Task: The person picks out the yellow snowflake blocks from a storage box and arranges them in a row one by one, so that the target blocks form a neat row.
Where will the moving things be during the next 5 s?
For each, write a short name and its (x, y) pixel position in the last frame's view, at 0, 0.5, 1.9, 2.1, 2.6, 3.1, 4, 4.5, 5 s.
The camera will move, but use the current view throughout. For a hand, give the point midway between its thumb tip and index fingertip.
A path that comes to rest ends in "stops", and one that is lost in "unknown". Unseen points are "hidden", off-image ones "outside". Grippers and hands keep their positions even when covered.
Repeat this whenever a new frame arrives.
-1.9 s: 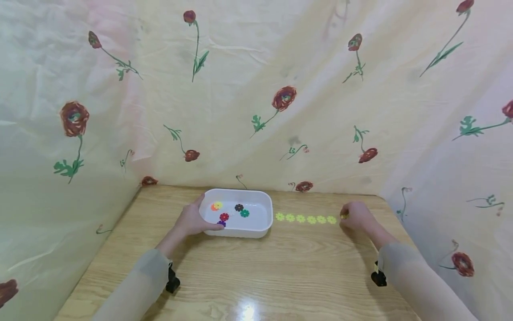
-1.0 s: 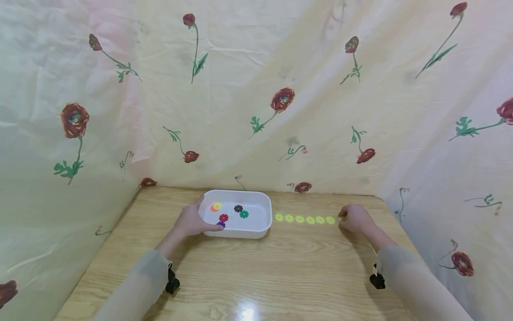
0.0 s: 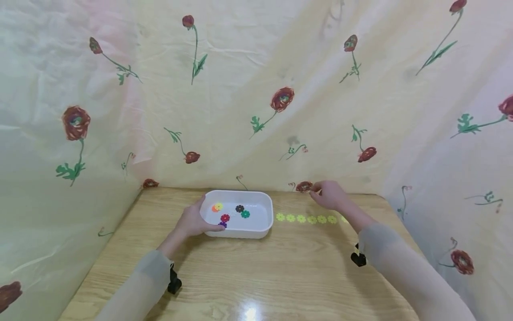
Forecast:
right hand: (319, 193) (304, 187) (258, 183) (253, 184) (242, 191) (234, 195) (226, 204) (225, 208) (225, 212)

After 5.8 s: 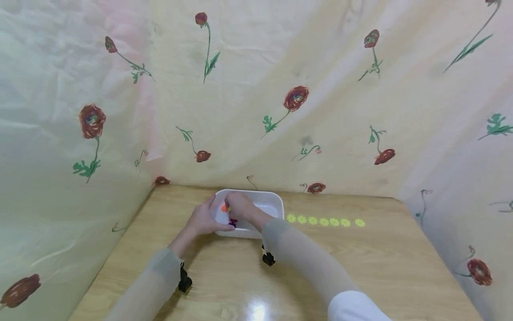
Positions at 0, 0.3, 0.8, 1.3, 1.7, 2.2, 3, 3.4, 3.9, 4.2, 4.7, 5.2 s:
yellow snowflake block: (228, 209) (235, 205) (246, 199) (252, 195) (265, 193) (277, 192) (298, 195) (307, 196) (317, 197) (322, 199) (334, 203) (344, 206)
right hand: (238, 212) (241, 207) (251, 202) (259, 199) (271, 195) (285, 194) (305, 195) (315, 197) (324, 199) (329, 200) (341, 204) (351, 208)

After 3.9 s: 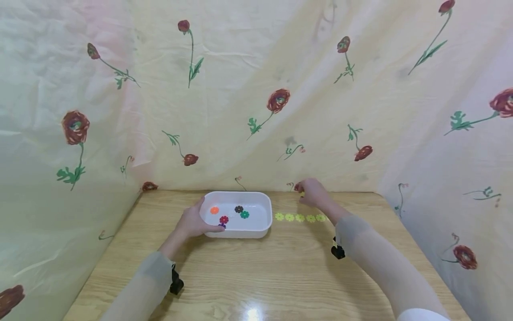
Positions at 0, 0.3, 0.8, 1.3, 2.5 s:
yellow snowflake block: (302, 194) (307, 196) (319, 199) (328, 202) (348, 212)
right hand: (310, 196) (314, 197) (325, 200) (335, 204) (356, 212)

